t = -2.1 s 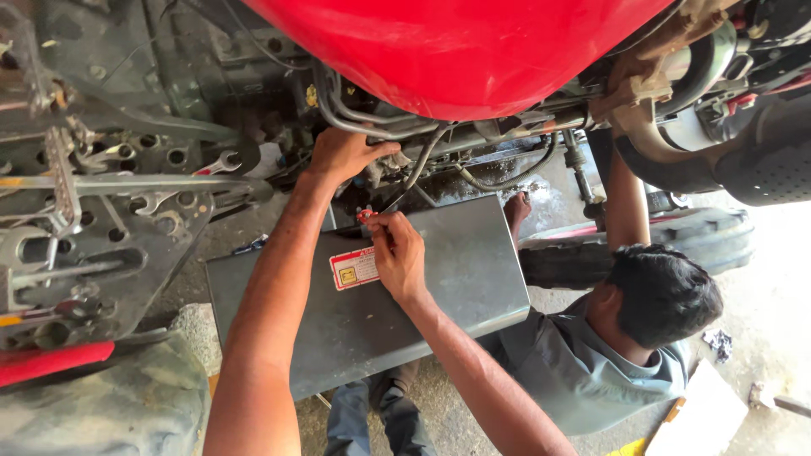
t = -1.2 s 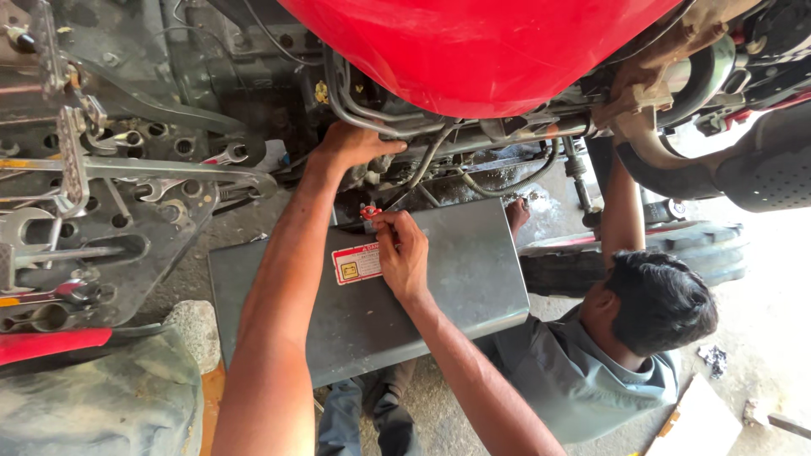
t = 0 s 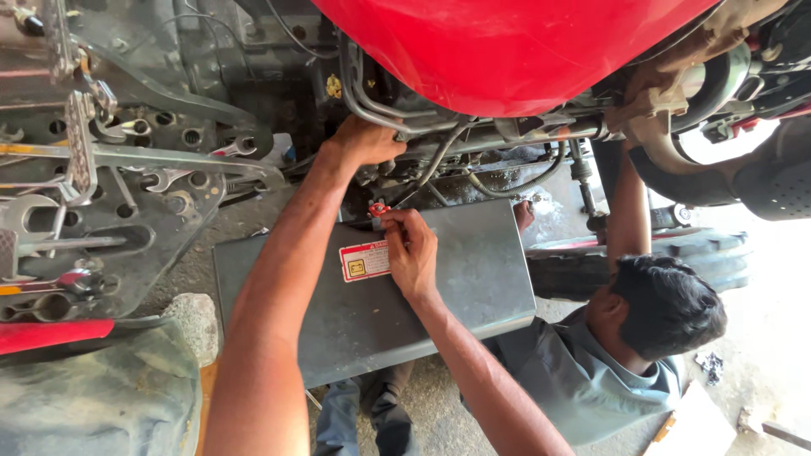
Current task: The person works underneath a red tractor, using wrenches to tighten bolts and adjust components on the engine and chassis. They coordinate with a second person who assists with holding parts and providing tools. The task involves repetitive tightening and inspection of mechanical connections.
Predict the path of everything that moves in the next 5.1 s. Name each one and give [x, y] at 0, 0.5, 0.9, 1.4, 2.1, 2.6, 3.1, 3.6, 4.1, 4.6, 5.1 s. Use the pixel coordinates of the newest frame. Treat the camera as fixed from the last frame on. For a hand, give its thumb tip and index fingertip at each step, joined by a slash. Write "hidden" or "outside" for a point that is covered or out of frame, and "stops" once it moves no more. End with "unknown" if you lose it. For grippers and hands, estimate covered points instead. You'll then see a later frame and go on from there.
dirty grey rag: [414, 162] [414, 162] [414, 162] [311, 393] [242, 380] [185, 355] [100, 368] [94, 375] [142, 390] outside [585, 345]
small metal bolt: hidden hidden hidden hidden hidden hidden hidden outside [213, 205] [460, 328] [500, 245]
left hand: [398, 141]/[395, 126] [413, 136]/[411, 119] [371, 149]/[395, 125] [311, 304]/[320, 301] [282, 274]/[285, 270] [275, 280]/[280, 284] [240, 282]/[244, 285] [237, 282]/[243, 285] [242, 280]/[258, 270] [466, 339]/[468, 322] [514, 243]/[508, 243]
right hand: [393, 221]/[386, 215] [391, 218]/[386, 212] [395, 222]/[388, 214] [376, 277]/[354, 264] [165, 296]/[167, 281] [115, 246]/[107, 227] outside outside [231, 221]/[220, 195] [477, 337]/[471, 331] [540, 254]/[537, 248]

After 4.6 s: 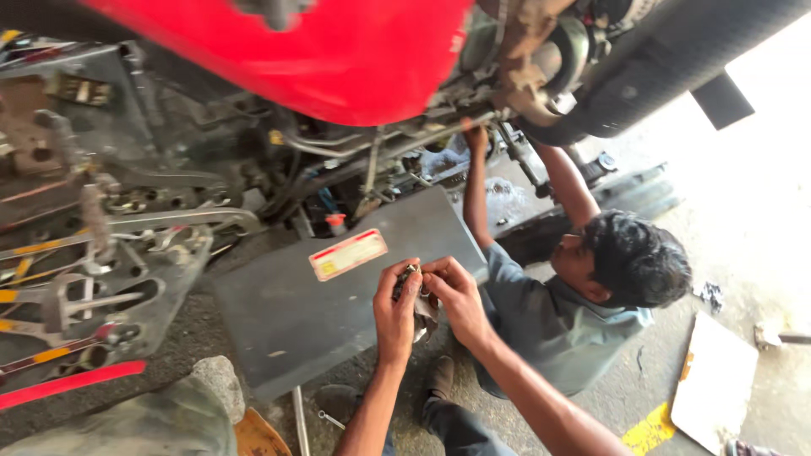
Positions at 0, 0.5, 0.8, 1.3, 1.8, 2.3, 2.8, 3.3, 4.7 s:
dirty grey rag: [424, 317] [444, 258] [441, 248] [442, 244] [441, 241] [436, 227] stops
small metal bolt: [411, 270] [434, 207] [434, 204] [434, 199] [433, 191] [431, 183] [442, 189] stops
left hand: [414, 274]/[414, 263] [443, 201]/[441, 204] [442, 198]/[438, 199] [440, 196]/[435, 199] [439, 190]/[435, 194] [430, 187]/[433, 174] [442, 193]/[440, 187] [443, 192]/[441, 187] [442, 193]/[439, 174]
right hand: [427, 274]/[423, 273] [477, 210]/[473, 207] [448, 162]/[448, 153] [436, 142]/[438, 135] [446, 149]/[444, 144] [454, 191]/[448, 183] stops

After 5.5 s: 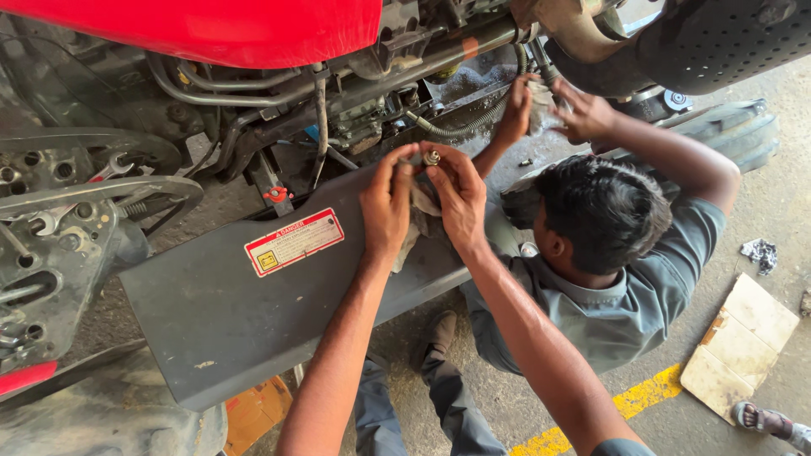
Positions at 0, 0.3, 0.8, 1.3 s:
dirty grey rag: [417, 218] [391, 206] [406, 208] [402, 204]
small metal bolt: [431, 158] [417, 162] [414, 170] [430, 148]
left hand: [402, 166]/[404, 150] [376, 173]/[373, 145] [401, 174]/[408, 143] [378, 152]/[388, 150]
right hand: [428, 169]/[430, 148] [417, 176]/[418, 155] [419, 179]/[420, 163] [428, 163]/[433, 150]

